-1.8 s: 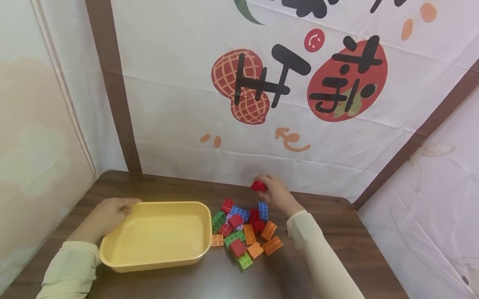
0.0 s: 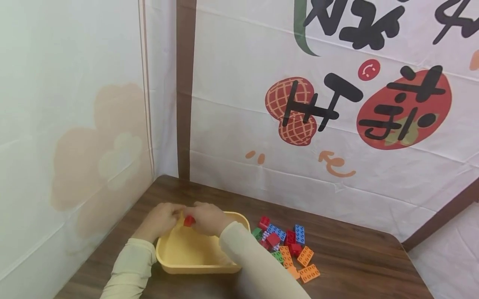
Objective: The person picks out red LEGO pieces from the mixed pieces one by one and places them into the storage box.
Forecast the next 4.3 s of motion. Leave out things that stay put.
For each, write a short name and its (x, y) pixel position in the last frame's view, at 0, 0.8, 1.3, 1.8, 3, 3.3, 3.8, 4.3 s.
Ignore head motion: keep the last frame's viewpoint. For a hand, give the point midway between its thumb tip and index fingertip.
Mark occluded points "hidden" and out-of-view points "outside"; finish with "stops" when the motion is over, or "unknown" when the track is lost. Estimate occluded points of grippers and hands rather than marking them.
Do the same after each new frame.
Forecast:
red LEGO brick: (189, 221) (179, 234) stops
right hand: (179, 222) (171, 233) (173, 228) (192, 209) (249, 202) (259, 207) (278, 228) (279, 239)

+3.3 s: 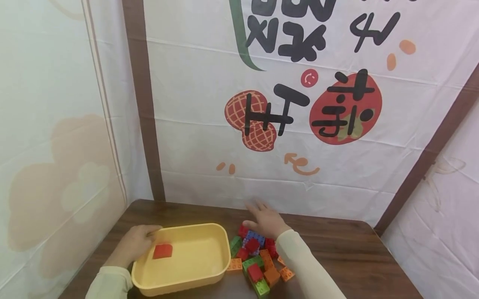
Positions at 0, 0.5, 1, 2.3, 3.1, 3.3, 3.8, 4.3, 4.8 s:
red LEGO brick: (269, 243) (269, 243) (268, 240) (260, 220) (254, 210) (250, 211) (236, 210) (221, 215) (203, 223)
right hand: (234, 214) (256, 232) (257, 242) (244, 221) (239, 212) (235, 213) (221, 213) (208, 219) (191, 230)

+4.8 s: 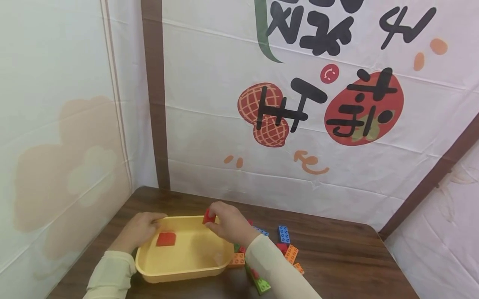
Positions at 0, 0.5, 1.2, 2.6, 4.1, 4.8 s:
red LEGO brick: (209, 217) (193, 228) (186, 240) (180, 239) stops
right hand: (197, 223) (182, 235) (176, 244) (172, 242) (203, 210) (235, 225)

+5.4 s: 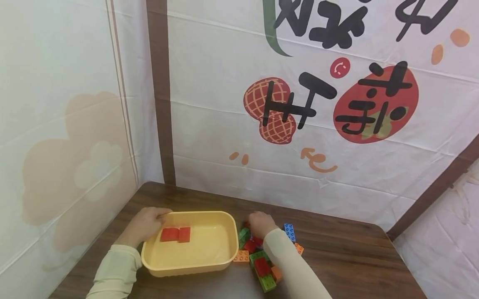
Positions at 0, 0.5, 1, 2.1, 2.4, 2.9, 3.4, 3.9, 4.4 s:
red LEGO brick: (248, 224) (245, 224) (246, 216) (228, 212) (222, 215) (210, 222) (203, 229) (196, 236) (192, 241)
right hand: (241, 228) (239, 227) (233, 215) (215, 214) (209, 216) (197, 224) (189, 231) (183, 238) (180, 245)

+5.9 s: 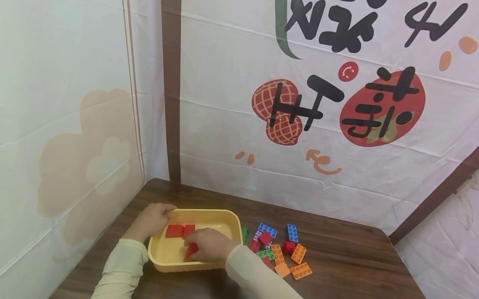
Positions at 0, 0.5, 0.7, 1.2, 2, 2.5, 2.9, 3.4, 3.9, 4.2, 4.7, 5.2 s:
red LEGO brick: (265, 238) (265, 238) (265, 238) (265, 238) hidden hidden hidden (266, 235) (265, 222) (254, 211) (229, 213) (212, 216)
right hand: (177, 253) (176, 254) (176, 253) (175, 254) (204, 221) (227, 219) (246, 226) (250, 235) (248, 223) (236, 213) (214, 217) (200, 221)

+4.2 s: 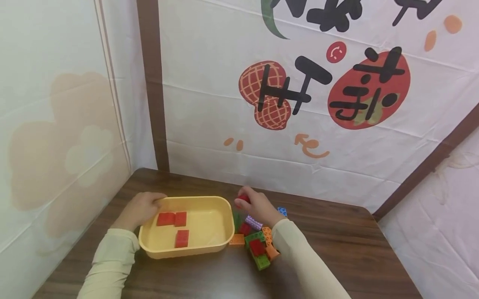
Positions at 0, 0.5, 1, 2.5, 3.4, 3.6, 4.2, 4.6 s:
red LEGO brick: (244, 199) (219, 202) (202, 205) (196, 217) stops
right hand: (226, 201) (204, 206) (189, 210) (186, 216) (199, 210) (210, 207) (239, 210) (258, 220)

